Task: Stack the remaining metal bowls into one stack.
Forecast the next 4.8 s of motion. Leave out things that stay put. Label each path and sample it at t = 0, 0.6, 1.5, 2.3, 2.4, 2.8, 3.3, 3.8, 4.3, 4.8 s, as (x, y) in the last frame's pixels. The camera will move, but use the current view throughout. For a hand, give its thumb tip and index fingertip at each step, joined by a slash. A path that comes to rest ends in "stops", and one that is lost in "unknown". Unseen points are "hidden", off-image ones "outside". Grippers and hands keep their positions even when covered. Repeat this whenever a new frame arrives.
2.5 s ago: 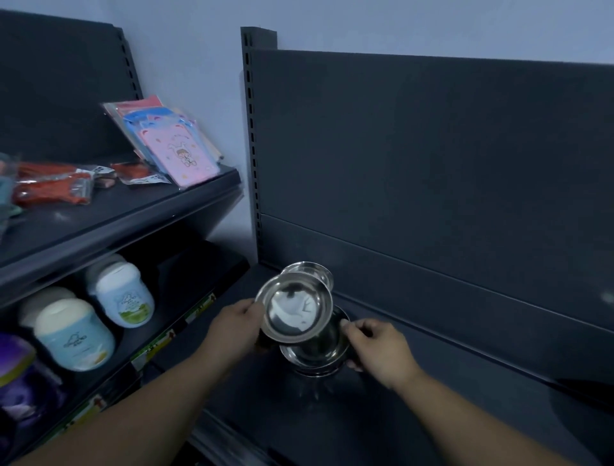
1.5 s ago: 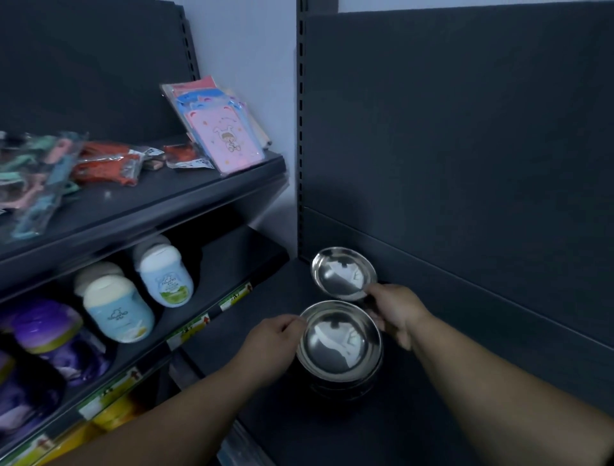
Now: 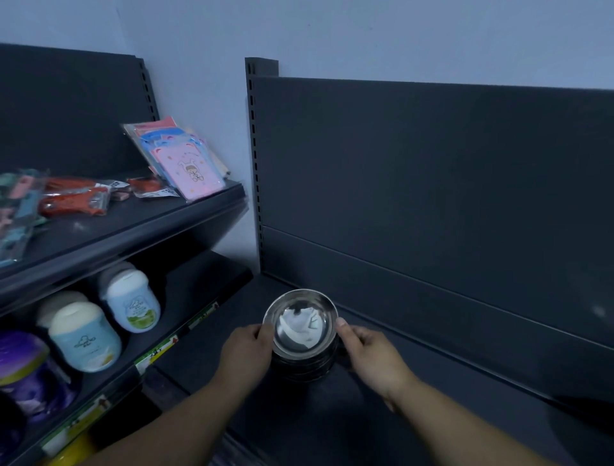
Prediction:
stack of steel bowls: (302, 341) (303, 335) outside hidden hidden hidden hidden hidden hidden hidden
left hand: (265, 320)/(265, 350) (305, 394)/(284, 313) outside unknown
right hand: (336, 317)/(325, 334) (312, 379)/(330, 317) outside unknown

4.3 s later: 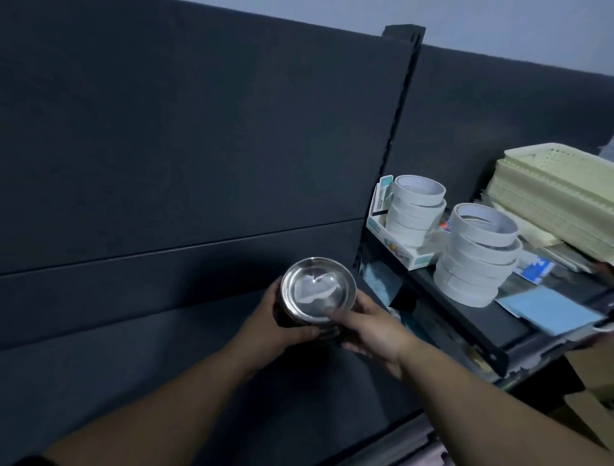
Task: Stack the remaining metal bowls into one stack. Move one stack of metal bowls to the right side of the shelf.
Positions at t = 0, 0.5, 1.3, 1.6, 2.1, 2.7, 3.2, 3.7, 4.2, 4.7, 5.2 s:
stack of steel bowls: (317, 296) (309, 284) hidden hidden hidden hidden hidden hidden hidden (321, 282) (321, 282)
left hand: (318, 335)/(296, 277) (324, 321)/(293, 279) unknown
right hand: (323, 313)/(329, 289) (341, 328)/(337, 270) unknown

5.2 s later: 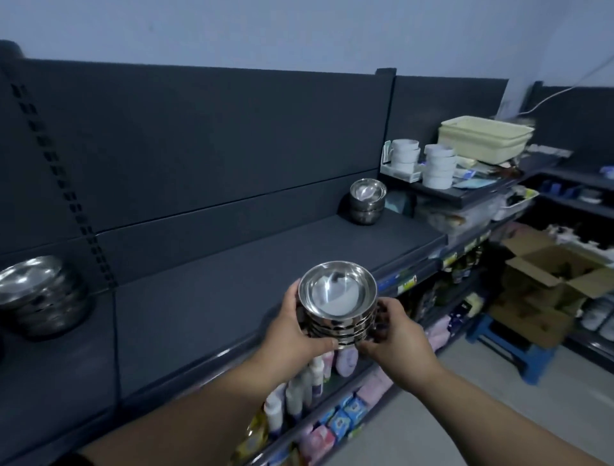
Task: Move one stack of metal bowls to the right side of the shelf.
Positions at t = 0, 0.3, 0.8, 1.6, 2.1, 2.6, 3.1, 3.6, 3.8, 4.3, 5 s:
stack of steel bowls: (337, 303) (350, 232) (336, 214) (329, 210) stops
stack of steel bowls: outside outside outside outside outside outside outside outside outside outside (307, 335)
left hand: (344, 344)/(314, 278) (355, 253)/(334, 212) (351, 224)/(321, 206) (319, 262)/(290, 251) outside outside outside outside outside outside (316, 374)/(282, 319)
right hand: (357, 346)/(370, 305) (363, 258)/(372, 233) (355, 232)/(350, 210) (343, 257)/(331, 244) (231, 453)/(199, 422) outside outside outside outside outside (319, 386)/(333, 337)

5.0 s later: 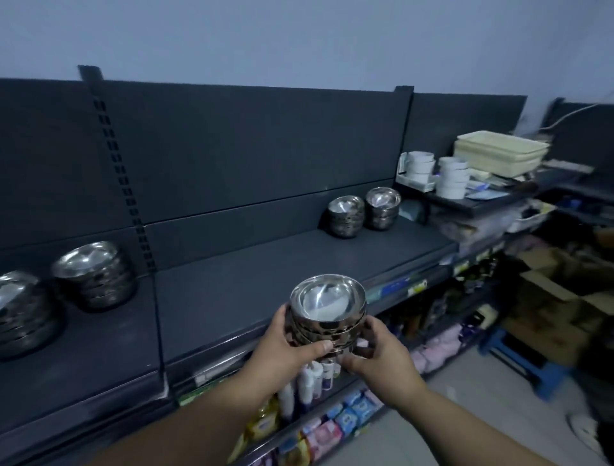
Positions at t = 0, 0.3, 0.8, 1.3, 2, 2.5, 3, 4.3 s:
stack of steel bowls: (327, 313) (364, 270) (381, 234) (386, 228) stops
stack of steel bowls: (21, 313) (21, 313) (21, 313) (21, 313) (21, 313) (21, 313) (21, 313) (201, 311)
left hand: (332, 348)/(305, 302) (366, 289)/(348, 258) (385, 240)/(367, 222) (409, 235)/(375, 223) (314, 320)/(283, 304) outside outside (197, 353)/(178, 308)
right hand: (334, 361)/(347, 322) (366, 302)/(380, 279) (383, 257)/(392, 241) (401, 243)/(396, 228) (341, 295)/(334, 283) (70, 458)/(66, 408) (36, 360)/(62, 316) (202, 363)/(228, 306)

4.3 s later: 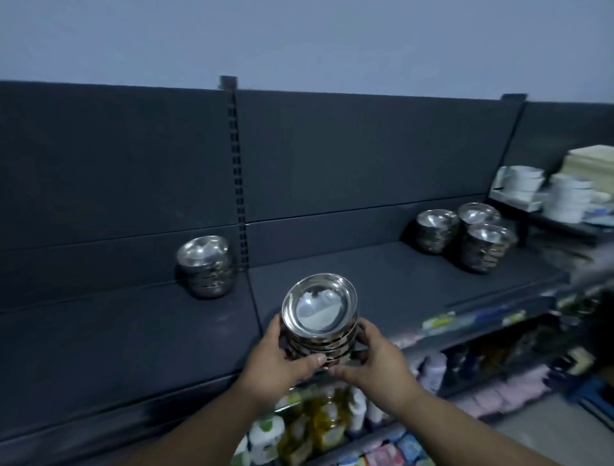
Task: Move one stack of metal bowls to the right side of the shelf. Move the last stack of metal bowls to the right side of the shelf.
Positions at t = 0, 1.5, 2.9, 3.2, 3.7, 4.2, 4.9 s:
stack of steel bowls: (319, 318) (406, 239) hidden hidden hidden (407, 232) (407, 232)
stack of steel bowls: (205, 265) (205, 265) (205, 265) (205, 265) (215, 267) (211, 267) (413, 323)
left hand: (328, 363)/(300, 312) (419, 255)/(397, 238) outside (163, 363)/(129, 343) (190, 298)/(171, 268) (204, 295)/(200, 268) (423, 370)/(399, 324)
right hand: (327, 373)/(346, 316) (424, 264)/(424, 244) (221, 395)/(214, 359) (235, 312)/(243, 287) (212, 296)/(229, 263) (197, 291)/(223, 260) (419, 365)/(439, 321)

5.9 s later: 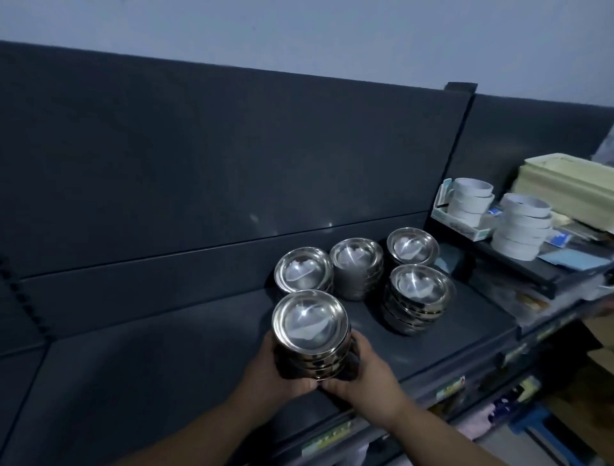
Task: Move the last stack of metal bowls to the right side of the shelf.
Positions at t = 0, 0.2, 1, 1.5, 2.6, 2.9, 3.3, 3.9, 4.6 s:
left hand: (321, 389)/(297, 330) (312, 358)/(286, 324) (297, 317)/(296, 324) (285, 318)/(287, 319) (312, 330)/(291, 319) (310, 341)/(297, 332) (329, 366)/(272, 321) (320, 366)/(265, 314) (321, 364)/(272, 312)
right hand: (318, 387)/(338, 328) (320, 385)/(337, 320) (333, 321)/(329, 319) (340, 310)/(330, 298) (332, 337)/(327, 305) (335, 366)/(334, 302) (336, 366)/(335, 306) (336, 356)/(329, 299) (337, 357)/(330, 299)

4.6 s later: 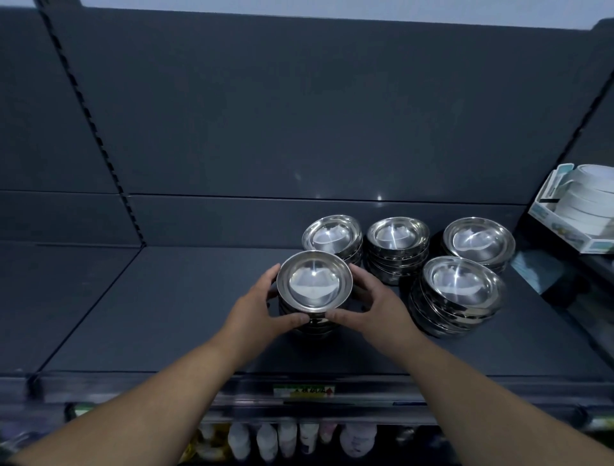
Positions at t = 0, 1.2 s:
left hand: (308, 321)/(281, 262) (313, 323)/(289, 271)
right hand: (324, 320)/(343, 267) (340, 293)/(337, 279)

